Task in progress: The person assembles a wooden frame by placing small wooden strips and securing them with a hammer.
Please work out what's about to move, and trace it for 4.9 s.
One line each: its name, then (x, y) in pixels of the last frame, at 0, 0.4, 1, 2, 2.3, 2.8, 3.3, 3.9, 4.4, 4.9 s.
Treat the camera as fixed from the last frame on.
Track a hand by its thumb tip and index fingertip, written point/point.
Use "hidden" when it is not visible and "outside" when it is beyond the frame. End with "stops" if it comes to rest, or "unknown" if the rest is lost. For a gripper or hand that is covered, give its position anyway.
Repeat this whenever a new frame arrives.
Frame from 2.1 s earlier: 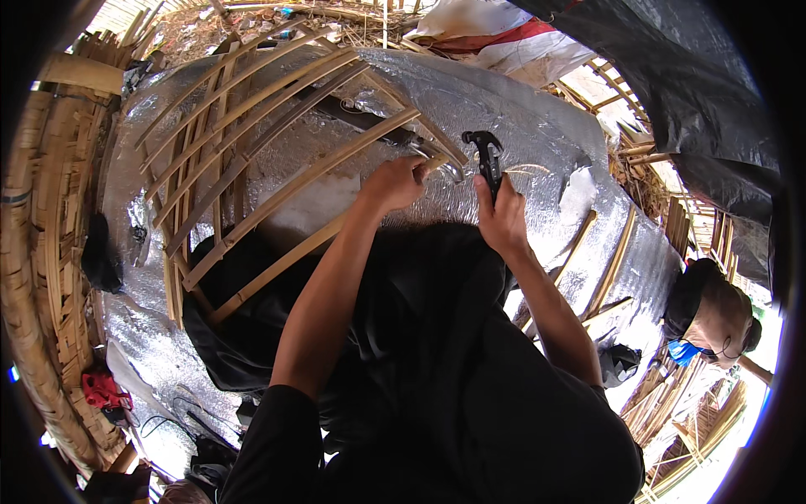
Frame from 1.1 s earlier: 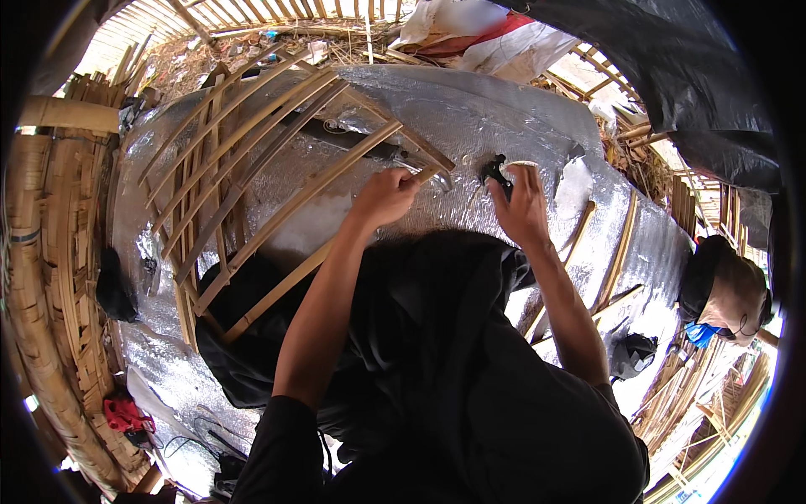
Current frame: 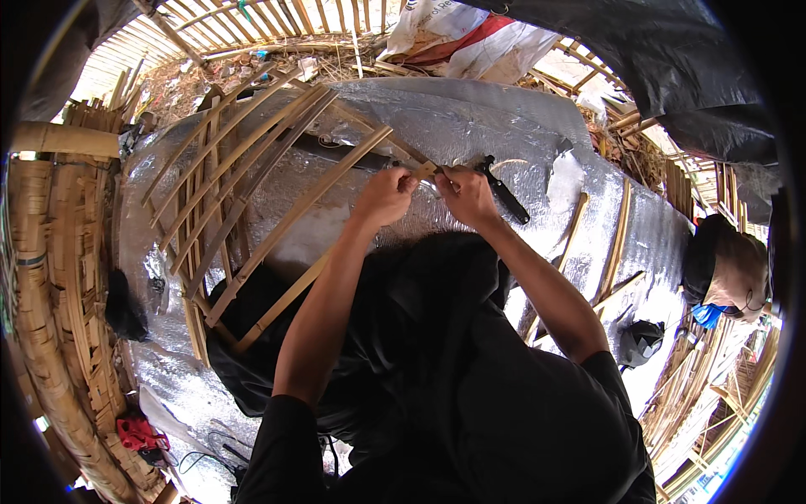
slatted bamboo frame: (268, 168) (270, 166) (285, 154) (265, 168) (265, 169) (267, 166) (264, 173) (259, 175) stops
left hand: (413, 178)/(408, 185) (414, 182)/(404, 193) (406, 193)/(398, 191) (412, 190)/(404, 191) (410, 191)/(402, 192) (411, 187)/(402, 187) (395, 201)/(389, 203) (396, 202)/(387, 205) (409, 192)/(398, 192) (406, 192)/(397, 193)
right hand: (438, 177)/(442, 175) (434, 181)/(438, 181) (434, 184)/(441, 165) (431, 190)/(435, 184) (435, 186)/(437, 182) (435, 183)/(435, 185) (422, 206)/(432, 185) (422, 201)/(428, 183) stops

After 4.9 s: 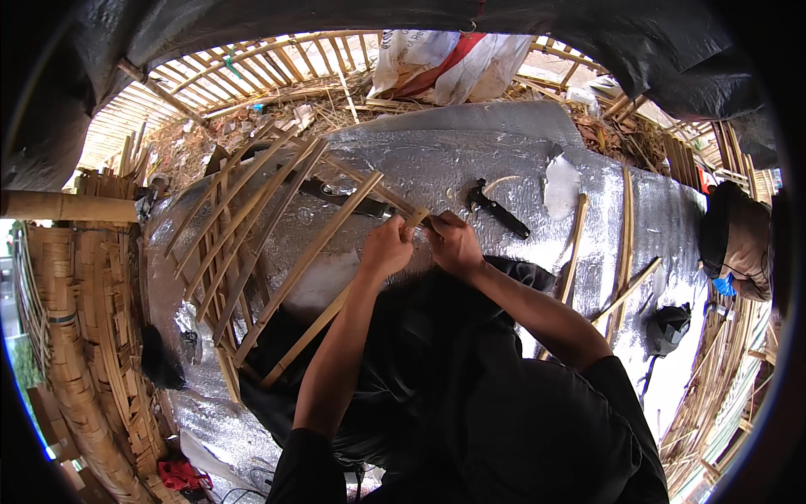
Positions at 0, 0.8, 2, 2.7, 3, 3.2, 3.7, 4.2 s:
left hand: (410, 228)/(402, 230) (409, 226)/(408, 217) (409, 229)/(407, 227) (413, 216)/(410, 222) (415, 216)/(413, 220) (416, 216)/(413, 219) (418, 217)/(416, 221) (420, 224)/(419, 223)
right hand: (428, 231)/(430, 219) (429, 231)/(429, 219) (423, 221)/(428, 226) (437, 220)/(440, 202) (428, 222)/(425, 218) (427, 220)/(421, 219) (427, 217)/(419, 221) (449, 207)/(451, 192)

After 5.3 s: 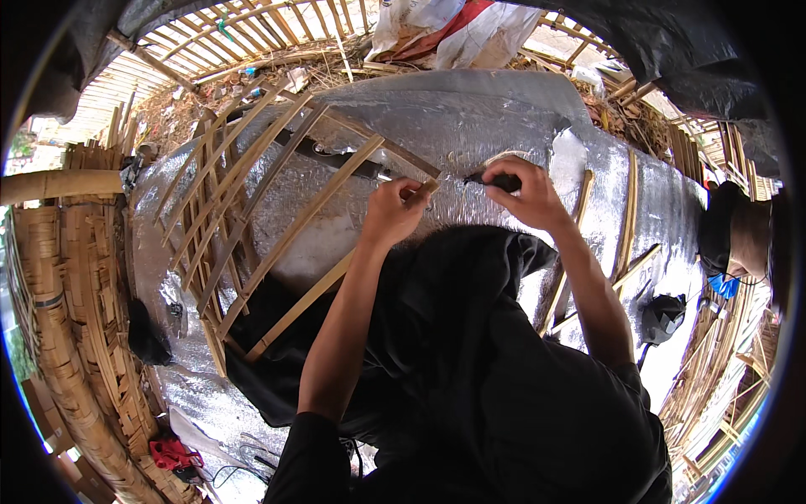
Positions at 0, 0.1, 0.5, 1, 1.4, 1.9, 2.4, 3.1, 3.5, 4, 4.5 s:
black claw hammer: (499, 181) (497, 182) (494, 184) (446, 191) (441, 190) (441, 191) (441, 192) (438, 184) (440, 188) (451, 184) (444, 184)
left hand: (427, 193)/(420, 188) (430, 194)/(422, 191) (427, 199)/(421, 196) (428, 191)/(420, 191) (430, 195)/(420, 199) (436, 197)/(425, 184) (439, 202)/(430, 184) (445, 201)/(431, 200) (439, 197)/(435, 206) (436, 215)/(430, 222) (429, 183)/(427, 212)
right hand: (491, 192)/(489, 175) (483, 185)/(486, 170) (498, 204)/(503, 205) (463, 210)/(461, 176) (464, 211)/(459, 180) (469, 214)/(465, 184) (471, 214)/(467, 187) (470, 187)/(473, 182) (468, 199)/(465, 180) (478, 189)/(469, 176) (465, 194)/(466, 174)

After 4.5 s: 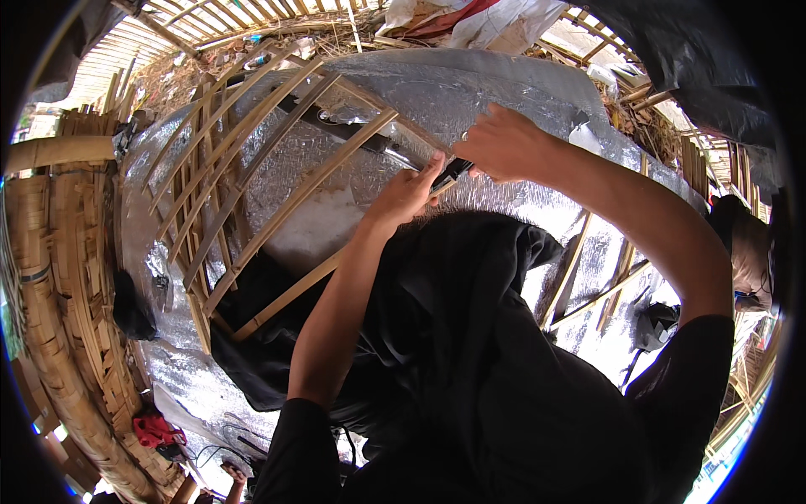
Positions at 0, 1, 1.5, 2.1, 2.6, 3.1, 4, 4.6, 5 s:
black claw hammer: (456, 165) (431, 184) (479, 152) (523, 124) (517, 154) (510, 182) stops
light bamboo strip: (338, 261) (329, 267) (322, 268) (330, 240) (318, 240) (324, 250) (326, 252) (320, 250) (319, 257)
left hand: (439, 163)/(433, 193) (429, 169)/(430, 189) (418, 138)/(432, 164) (436, 159)/(434, 170) (417, 155)/(414, 162) (418, 171)/(413, 176) (420, 177)/(414, 177) (413, 171)/(406, 172) (378, 192)/(370, 185)
right hand: (476, 177)/(479, 157) (467, 178)/(471, 166) (454, 178)/(454, 164) (509, 147)/(523, 154) (451, 142)/(452, 148) (441, 170)/(443, 180) (438, 180)/(439, 188) (442, 173)/(444, 169) (581, 299)/(580, 288)

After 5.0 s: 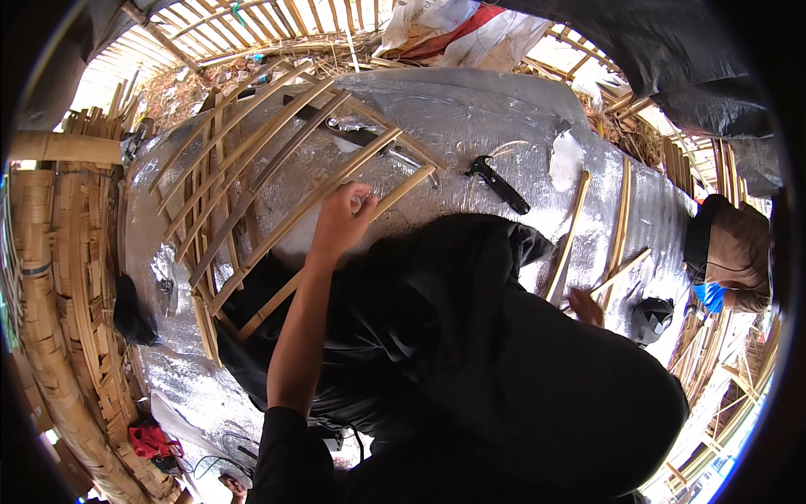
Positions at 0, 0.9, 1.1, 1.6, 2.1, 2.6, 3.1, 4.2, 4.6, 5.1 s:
left hand: (376, 198)/(369, 193) (370, 215)/(366, 209) (373, 216)/(368, 209) (371, 216)/(365, 210) (374, 218)/(368, 211) (379, 223)/(371, 215) (380, 222)/(372, 215) (371, 216)/(367, 211) stops
right hand: (571, 291)/(570, 282) (579, 398)/(577, 390) (574, 413)/(573, 405) (573, 425)/(572, 417) (574, 415)/(571, 407) (575, 395)/(571, 388) (576, 405)/(571, 398) (598, 415)/(591, 409) (598, 405)/(601, 392) (577, 455)/(577, 442)

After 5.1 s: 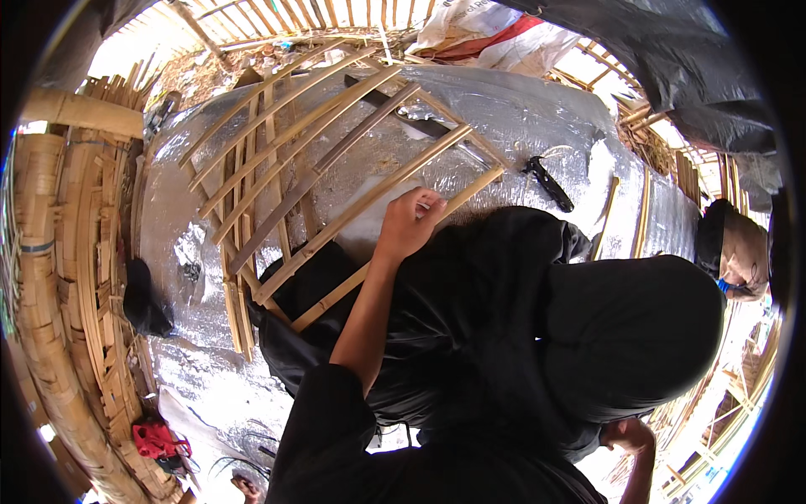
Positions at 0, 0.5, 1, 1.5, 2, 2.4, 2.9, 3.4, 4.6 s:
slatted bamboo frame: (322, 165) (322, 165) (322, 165) (322, 165) (322, 165) (322, 165) (322, 165) (327, 148) (330, 140)
bunch of keys: hidden hidden (624, 240) (483, 270) (410, 280) (233, 420) hidden hidden hidden
left hand: (443, 203)/(438, 199) (442, 203)/(436, 199) (489, 206)/(484, 190) (460, 200)/(491, 215) (342, 217)/(396, 215) (225, 412)/(218, 417) (271, 268)/(263, 263) (485, 179)/(467, 193) (467, 175)/(458, 182)
right hand: (603, 444)/(602, 431) (628, 421)/(628, 408) (615, 246)/(609, 228) (634, 281)/(623, 273) (616, 311)/(608, 308) (597, 242)/(589, 242) (525, 189)/(525, 179) (499, 174)/(498, 173) (493, 173)/(498, 177)

